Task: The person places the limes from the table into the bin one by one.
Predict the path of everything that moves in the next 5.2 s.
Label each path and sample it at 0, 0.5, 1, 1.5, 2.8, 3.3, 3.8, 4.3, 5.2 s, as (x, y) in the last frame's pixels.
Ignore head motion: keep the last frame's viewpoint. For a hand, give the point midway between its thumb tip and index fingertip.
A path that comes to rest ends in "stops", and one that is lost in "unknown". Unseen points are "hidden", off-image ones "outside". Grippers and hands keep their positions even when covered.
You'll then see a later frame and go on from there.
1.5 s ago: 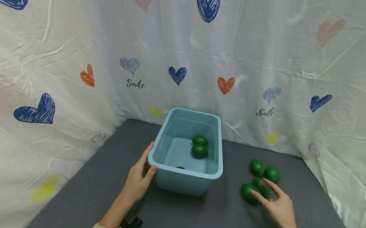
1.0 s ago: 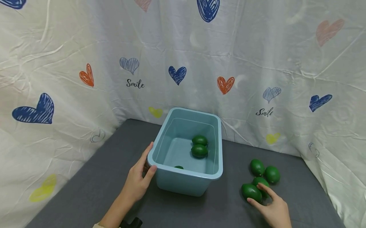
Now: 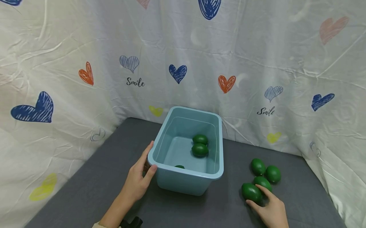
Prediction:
green lime: (252, 193) (253, 189) (255, 183) (254, 173) (235, 148) (227, 144) (218, 142) (207, 147) (191, 161)
right hand: (238, 189) (238, 186) (240, 178) (241, 169) (222, 148) (214, 144) (206, 142) (206, 141) (216, 146)

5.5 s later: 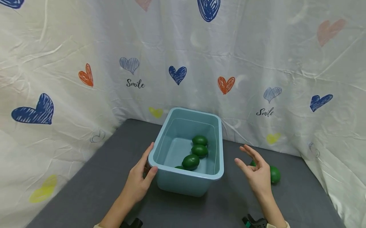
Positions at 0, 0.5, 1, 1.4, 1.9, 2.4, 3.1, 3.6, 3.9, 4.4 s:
right hand: (227, 151) (241, 158) (251, 165) (258, 174) (263, 182) (257, 186) (252, 190) (250, 185) stops

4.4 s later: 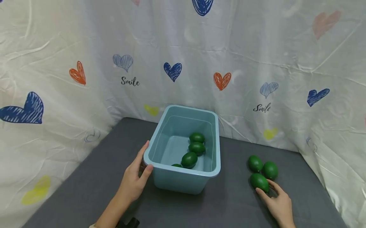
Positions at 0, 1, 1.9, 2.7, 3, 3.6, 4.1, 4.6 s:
green lime: (259, 183) (261, 174) (253, 156) (237, 144) (230, 142) (220, 141) (208, 145) (194, 159)
right hand: (248, 180) (250, 172) (242, 155) (227, 146) (220, 143) (209, 143) (200, 146) (202, 148)

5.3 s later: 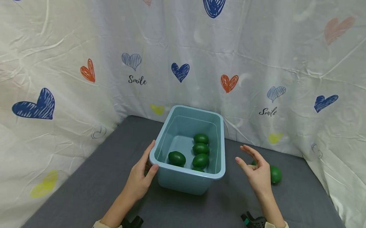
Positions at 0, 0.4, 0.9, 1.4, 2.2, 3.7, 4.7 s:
green lime: (254, 163) (254, 163) (254, 163) (254, 163) (255, 166) (256, 162) (260, 155)
right hand: (227, 150) (238, 153) (248, 157) (251, 164) (245, 166) (247, 161) (251, 155)

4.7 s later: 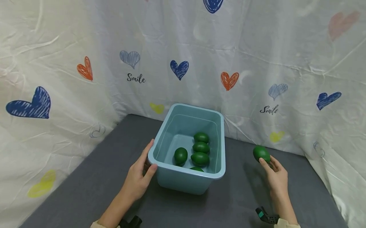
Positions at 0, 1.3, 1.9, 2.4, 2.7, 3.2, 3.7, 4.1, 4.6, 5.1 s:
green lime: (261, 155) (244, 135) (222, 134) (216, 136) (207, 149) (188, 165) stops
right hand: (252, 154) (233, 137) (212, 136) (207, 138) (208, 138) (229, 141) (246, 148) (262, 155) (270, 166) (264, 173)

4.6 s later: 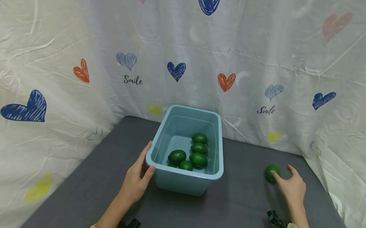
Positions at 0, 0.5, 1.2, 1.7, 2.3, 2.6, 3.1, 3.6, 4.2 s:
green lime: (272, 173) (273, 172) (271, 171) (273, 168) (269, 157) (260, 154) (245, 143) (227, 140) (216, 141)
right hand: (267, 166) (262, 173) (260, 171) (261, 168) (257, 158) (248, 154) (233, 145) (215, 141) (206, 142)

